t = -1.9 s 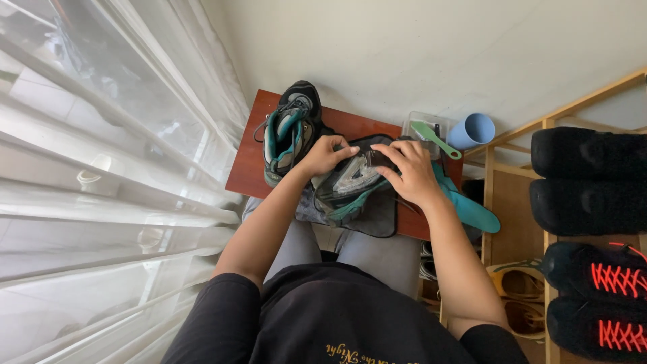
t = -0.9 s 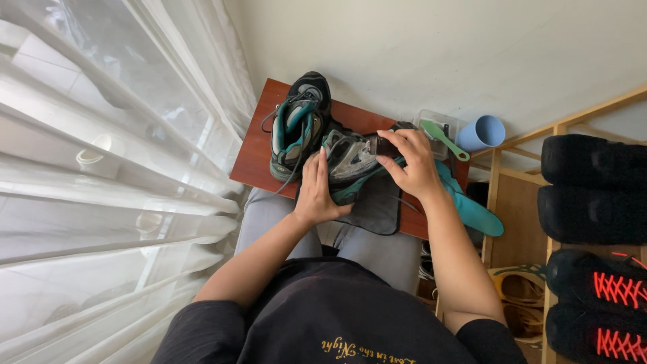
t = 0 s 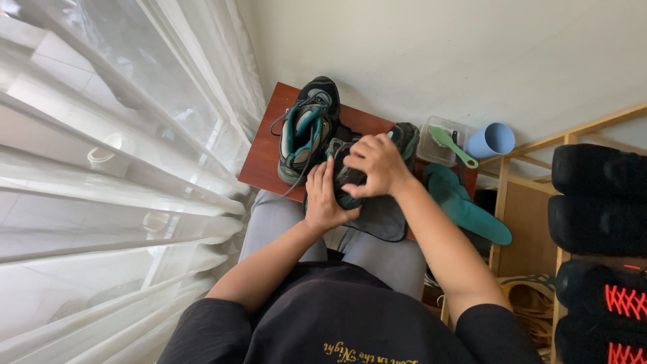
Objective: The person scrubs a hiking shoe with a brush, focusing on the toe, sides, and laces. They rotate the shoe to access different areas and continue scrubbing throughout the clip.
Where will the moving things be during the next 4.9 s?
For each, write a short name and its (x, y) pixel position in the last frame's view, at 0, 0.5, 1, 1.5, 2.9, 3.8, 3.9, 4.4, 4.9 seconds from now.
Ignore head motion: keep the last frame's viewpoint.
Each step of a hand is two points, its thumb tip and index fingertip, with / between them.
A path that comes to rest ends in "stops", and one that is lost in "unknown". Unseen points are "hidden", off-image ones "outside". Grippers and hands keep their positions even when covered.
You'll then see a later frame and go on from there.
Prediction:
gray and teal hiking shoe: (359, 165) (362, 167) (373, 158) (372, 164) (375, 161) (374, 160) (373, 160) (373, 162) (377, 157)
dark brown scrubbing brush: (355, 176) (379, 158) (362, 191) (384, 171) (380, 185) (371, 184) (370, 187) (393, 169) (372, 184)
left hand: (361, 205)/(332, 158) (361, 207)/(341, 159) (362, 205)/(345, 163) (364, 206)/(347, 166) (366, 201)/(341, 165) (370, 204)/(347, 169) (368, 203)/(340, 169) (372, 198)/(343, 165) (376, 195)/(351, 162)
right hand: (344, 188)/(349, 164) (366, 168)/(373, 145) (352, 205)/(355, 180) (371, 182)/(389, 160) (365, 190)/(383, 173) (355, 190)/(374, 173) (353, 193)/(370, 177) (381, 171)/(397, 161) (356, 193)/(371, 174)

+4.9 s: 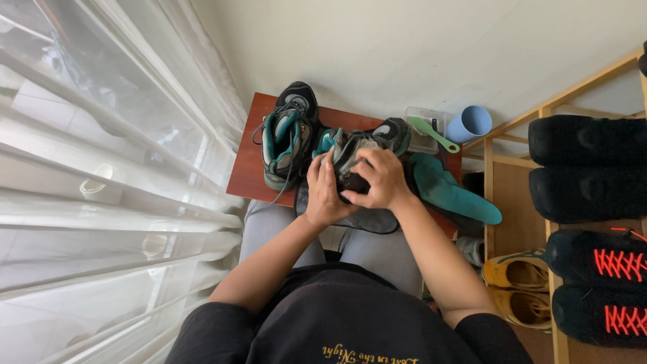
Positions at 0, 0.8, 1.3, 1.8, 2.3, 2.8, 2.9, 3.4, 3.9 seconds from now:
gray and teal hiking shoe: (356, 155) (348, 154) (353, 155) (357, 156) (376, 168) (394, 170) (395, 168) (384, 149) (362, 136)
dark brown scrubbing brush: (357, 181) (364, 163) (385, 146) (399, 147) (428, 145) (445, 150) (452, 146) (476, 103) (426, 119)
left hand: (361, 192)/(330, 162) (327, 203)/(365, 122) (358, 176)/(360, 90) (357, 142)/(361, 109) (402, 138)/(388, 140) (415, 147)/(368, 157) (410, 144)/(367, 157) (387, 151)/(362, 163) (361, 154)/(336, 175)
right hand: (342, 192)/(354, 172) (345, 170)/(359, 147) (375, 141)/(382, 137) (399, 137)/(397, 141) (442, 141)/(436, 138) (458, 151)/(455, 143) (466, 148)/(463, 139) (506, 88)/(480, 97) (422, 127)/(435, 111)

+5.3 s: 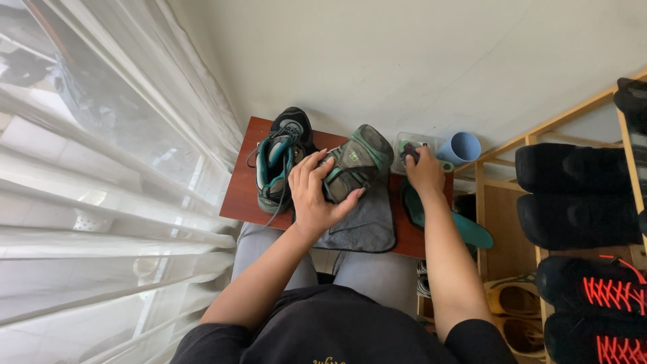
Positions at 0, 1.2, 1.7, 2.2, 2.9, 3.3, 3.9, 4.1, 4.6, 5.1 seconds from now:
gray and teal hiking shoe: (354, 165) (364, 185) (366, 197) (370, 197) (365, 192) (362, 190) (375, 190) (372, 188) (364, 168) (367, 166)
dark brown scrubbing brush: (410, 155) (389, 163) (384, 179) (396, 169) (396, 188) (393, 192) (413, 157) (416, 152) (436, 138) (400, 141)
left hand: (362, 187)/(332, 160) (358, 196)/(360, 152) (361, 208)/(372, 167) (363, 206)/(377, 167) (358, 197)/(374, 159) (360, 196)/(376, 158) (366, 199)/(380, 154) (371, 181)/(385, 138) (380, 133)/(367, 130) (378, 140)/(367, 131)
right hand: (408, 156)/(416, 152) (384, 170)/(378, 147) (364, 208)/(378, 173) (380, 181)/(395, 163) (384, 198)/(405, 177) (376, 203)/(397, 182) (419, 140)/(416, 155) (429, 132)/(427, 150) (449, 118)/(445, 111) (392, 146)/(409, 121)

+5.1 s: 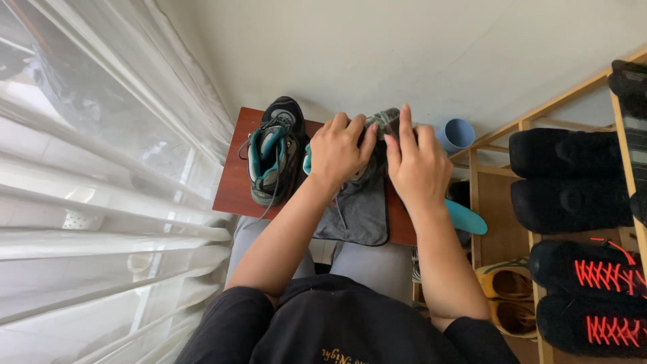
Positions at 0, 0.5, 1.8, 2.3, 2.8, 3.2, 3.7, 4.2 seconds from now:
gray and teal hiking shoe: (362, 156) (363, 149) (366, 156) (364, 156) (363, 156) (359, 153) (357, 174) (363, 181)
dark brown scrubbing brush: (396, 129) (392, 151) (409, 129) (408, 145) (386, 174) (373, 186) (396, 149) (407, 153)
left hand: (374, 129)/(362, 120) (361, 120)/(351, 115) (366, 135)/(357, 127) (364, 133)/(356, 126) (361, 133)/(354, 126) (355, 125)/(348, 121) (365, 140)/(368, 137) (382, 145)/(380, 155)
right hand: (388, 135)/(405, 109) (382, 155)/(402, 133) (404, 138)/(428, 113) (399, 149)/(429, 129) (376, 182)/(400, 163) (363, 194)/(383, 175) (398, 155)/(391, 133) (393, 164)/(405, 144)

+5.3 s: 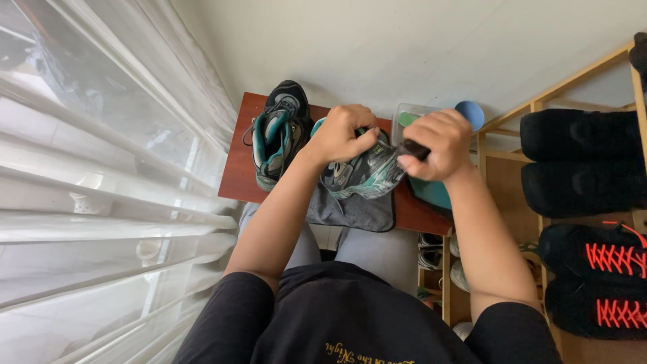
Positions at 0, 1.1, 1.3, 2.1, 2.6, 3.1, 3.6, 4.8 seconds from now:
gray and teal hiking shoe: (362, 166) (360, 168) (360, 168) (344, 159) (335, 146) (337, 160) (335, 168) (339, 167)
dark brown scrubbing brush: (411, 151) (405, 169) (407, 161) (384, 162) (415, 155) (392, 163) (375, 169) (341, 192)
left hand: (379, 128)/(369, 140) (381, 131)/(372, 141) (378, 134)/(369, 144) (368, 205)/(352, 106) (346, 200)/(290, 148) (342, 220)/(301, 166) (342, 221)/(299, 172) (339, 230)/(316, 177)
right hand: (399, 163)/(406, 140) (393, 182)/(397, 160) (417, 156)/(402, 149) (404, 157)/(386, 148) (445, 145)/(420, 143) (410, 157)/(405, 146) (374, 166)/(377, 158) (330, 197)/(336, 184)

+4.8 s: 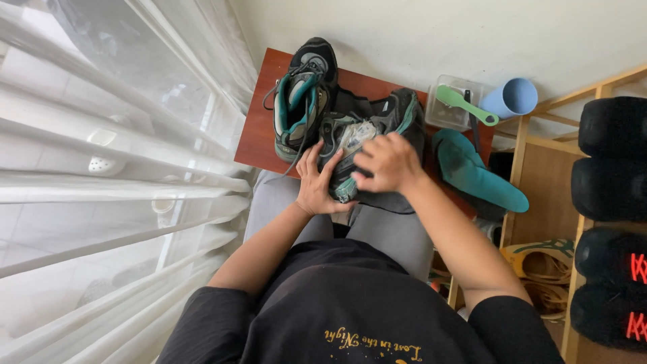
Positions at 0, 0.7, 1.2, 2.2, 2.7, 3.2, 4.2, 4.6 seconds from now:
dark brown scrubbing brush: (367, 170) (351, 194) (388, 152) (388, 150) (382, 161) (377, 168) (419, 87) (422, 106)
right hand: (354, 174)/(362, 161) (337, 205)/(353, 194) (378, 150)/(396, 149) (375, 150)/(395, 147) (369, 165)/(388, 156) (365, 171)/(380, 162) (410, 76)/(425, 92) (417, 94)/(428, 111)

